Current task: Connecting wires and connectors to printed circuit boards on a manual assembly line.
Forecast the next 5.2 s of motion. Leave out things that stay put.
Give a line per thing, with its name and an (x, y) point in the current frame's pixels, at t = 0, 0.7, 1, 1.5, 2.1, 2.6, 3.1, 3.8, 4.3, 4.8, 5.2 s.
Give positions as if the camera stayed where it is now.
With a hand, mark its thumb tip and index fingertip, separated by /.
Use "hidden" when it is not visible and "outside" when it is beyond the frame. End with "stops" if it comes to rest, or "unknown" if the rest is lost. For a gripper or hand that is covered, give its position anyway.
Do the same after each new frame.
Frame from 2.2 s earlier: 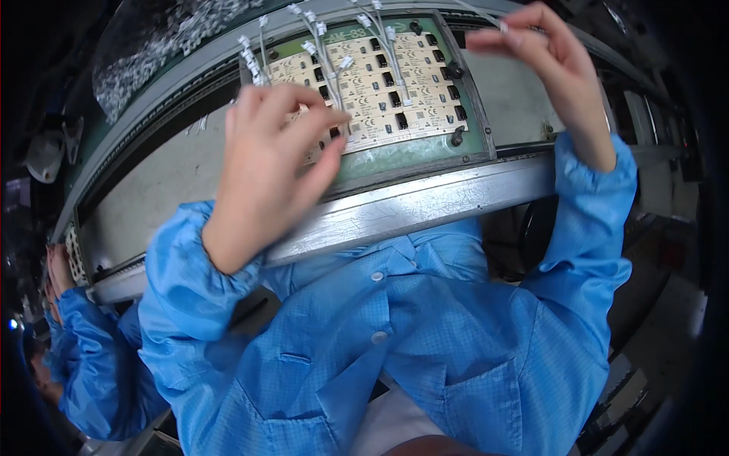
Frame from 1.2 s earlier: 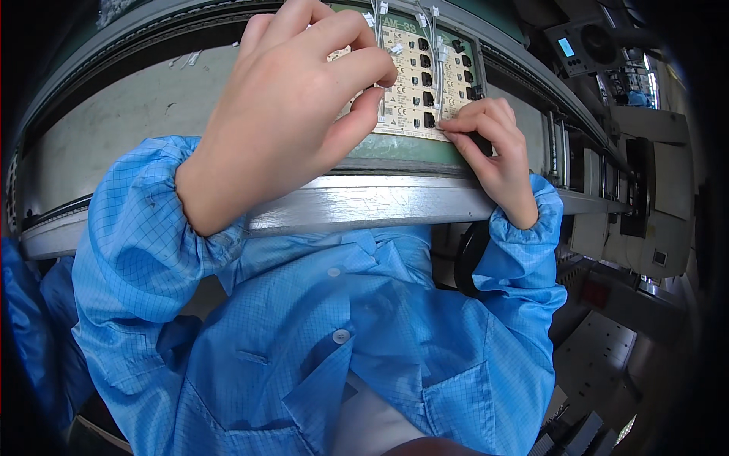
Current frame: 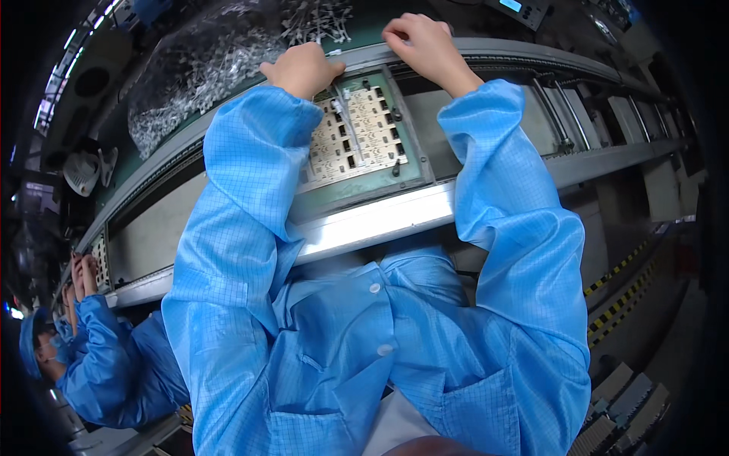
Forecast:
white wire with plastic connectors: hidden hidden hidden (311, 59) (307, 62) (308, 61) (311, 61) (311, 61) (300, 69) (300, 83) (308, 87)
left hand: (339, 71)/(315, 67) (349, 79)/(374, 72) (347, 77)/(377, 67) (286, 71)/(262, 70) (295, 84)/(287, 78) (291, 78)/(286, 67) (302, 77)/(307, 67) (296, 94)/(308, 87) (287, 83)/(288, 75) (308, 91)/(318, 81) (314, 85)/(327, 77)
right hand: (387, 37)/(386, 35) (373, 27)/(375, 33) (374, 29)/(375, 34) (375, 28)/(378, 33) (372, 36)/(375, 41) (372, 40)/(375, 46) (373, 39)/(376, 46) (375, 43)/(379, 49) (325, 84)/(314, 74) (342, 82)/(307, 94) (357, 67)/(337, 61)

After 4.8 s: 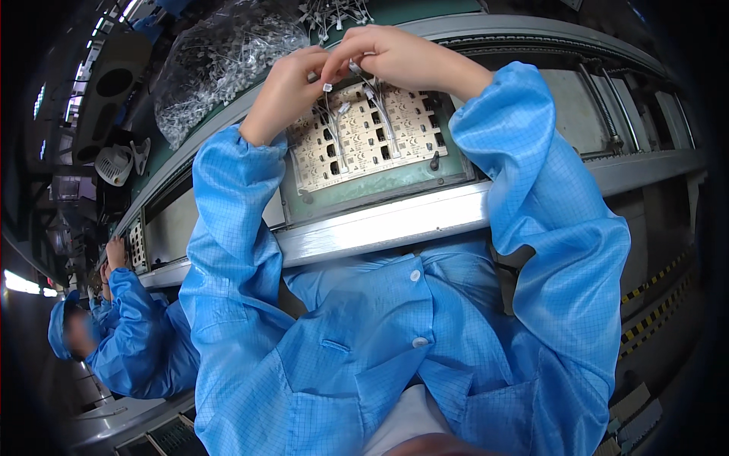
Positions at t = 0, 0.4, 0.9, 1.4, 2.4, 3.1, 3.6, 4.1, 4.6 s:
white wire with plastic connectors: (323, 68) (333, 72) (272, 82) (285, 82) (303, 90) (286, 89) (288, 89) (293, 87) (322, 83)
left hand: (334, 76)/(343, 65) (339, 69)/(354, 60) (285, 80)/(269, 79) (283, 83)/(283, 75) (299, 95)/(308, 87) (278, 98)/(293, 78) (283, 102)/(305, 86) (279, 91)/(293, 74) (302, 92)/(315, 86)
right hand: (368, 65)/(331, 80) (384, 49)/(363, 43) (380, 69)/(350, 57) (383, 53)/(362, 44) (381, 49)/(365, 48) (400, 34)/(370, 34) (400, 36)/(371, 38) (363, 68)/(328, 75) (369, 60)/(335, 69)

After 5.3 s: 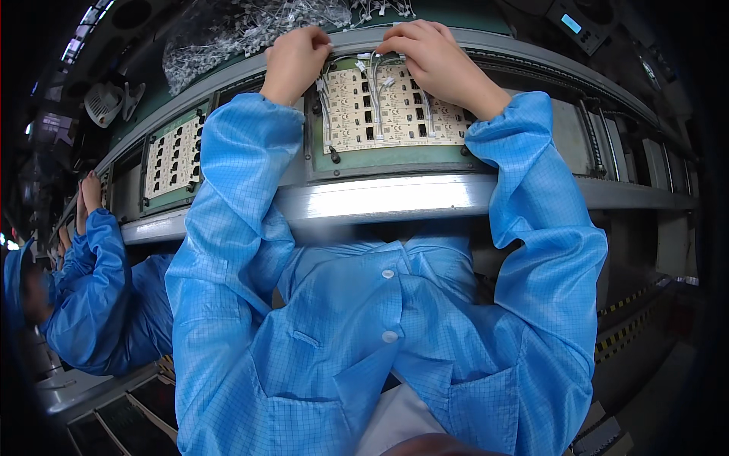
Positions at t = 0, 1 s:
white wire with plastic connectors: (328, 50) (315, 66)
left hand: (329, 49)/(327, 45) (304, 92)/(324, 85)
right hand: (412, 52)/(382, 47) (408, 83)/(380, 84)

